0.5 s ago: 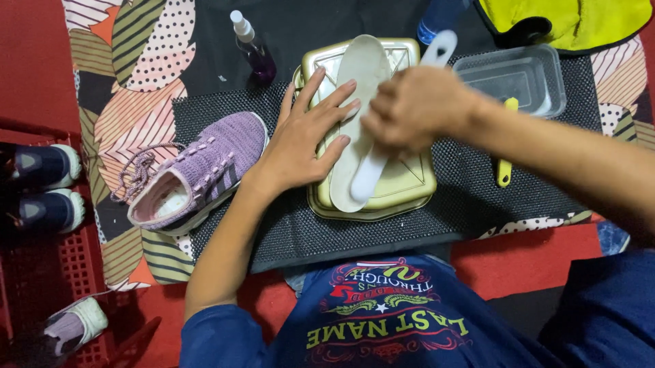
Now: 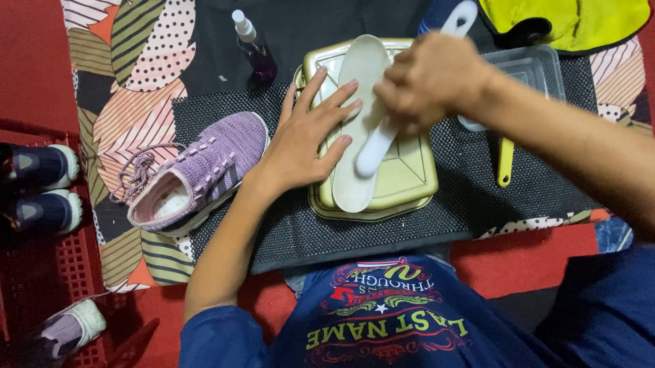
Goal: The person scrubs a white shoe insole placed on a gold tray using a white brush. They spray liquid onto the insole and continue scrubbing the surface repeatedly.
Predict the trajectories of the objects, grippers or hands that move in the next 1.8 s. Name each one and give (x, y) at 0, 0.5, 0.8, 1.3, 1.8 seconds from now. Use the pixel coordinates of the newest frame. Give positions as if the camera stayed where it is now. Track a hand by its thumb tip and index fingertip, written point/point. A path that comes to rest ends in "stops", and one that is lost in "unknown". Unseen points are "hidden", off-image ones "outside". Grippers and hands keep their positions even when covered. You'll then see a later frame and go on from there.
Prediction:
white scrub brush: (417, 89) (390, 137) (407, 103) (383, 140) (406, 83)
right hand: (382, 112)/(401, 91) (356, 164)/(374, 138) (376, 151)/(392, 102) (358, 169)/(363, 134) (374, 104)/(396, 84)

